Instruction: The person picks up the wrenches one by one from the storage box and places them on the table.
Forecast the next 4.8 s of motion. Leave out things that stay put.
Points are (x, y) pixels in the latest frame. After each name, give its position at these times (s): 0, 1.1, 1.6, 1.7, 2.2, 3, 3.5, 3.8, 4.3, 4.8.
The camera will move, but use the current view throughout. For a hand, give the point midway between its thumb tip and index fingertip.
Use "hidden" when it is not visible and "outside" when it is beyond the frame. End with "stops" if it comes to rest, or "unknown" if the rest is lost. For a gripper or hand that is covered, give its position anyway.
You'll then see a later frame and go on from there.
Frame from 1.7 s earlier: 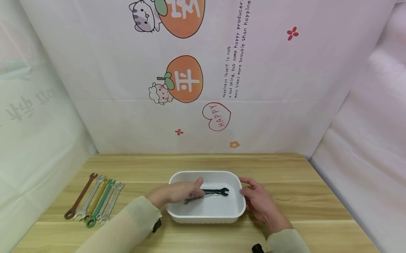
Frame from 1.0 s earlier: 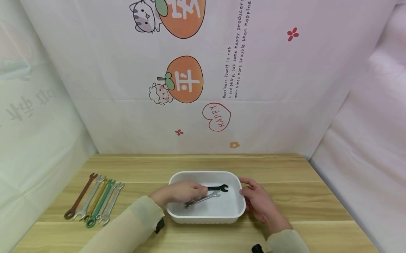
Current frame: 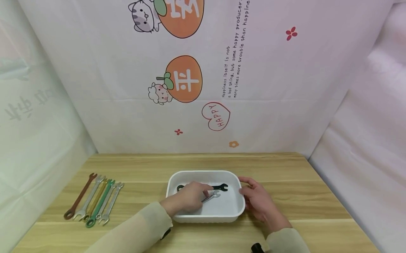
small silver wrench: (204, 201) (200, 197) (199, 190) (198, 188) (184, 183) (135, 199) (130, 204) (130, 204) (130, 204) (119, 204)
left hand: (209, 196) (207, 194) (207, 182) (205, 181) (190, 176) (141, 189) (134, 195) (135, 196) (126, 185) (120, 184)

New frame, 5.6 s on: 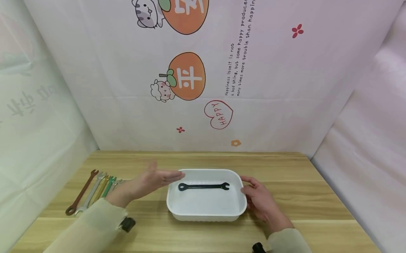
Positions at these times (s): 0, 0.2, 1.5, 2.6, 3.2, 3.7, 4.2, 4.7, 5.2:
black combination wrench: (204, 186) (204, 186) (204, 194) (200, 195) (197, 183) (190, 178) (147, 170) (133, 193) (133, 201)
left hand: (173, 167) (196, 171) (205, 192) (206, 192) (203, 179) (195, 171) (153, 162) (140, 183) (139, 192)

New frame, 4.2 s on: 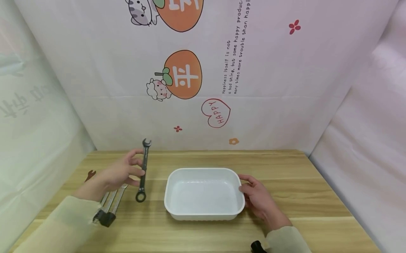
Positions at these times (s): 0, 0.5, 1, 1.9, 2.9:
black combination wrench: (144, 170) (131, 193) (131, 202) (127, 202) (119, 216)
left hand: (150, 162) (138, 184) (137, 192) (130, 181) (149, 172)

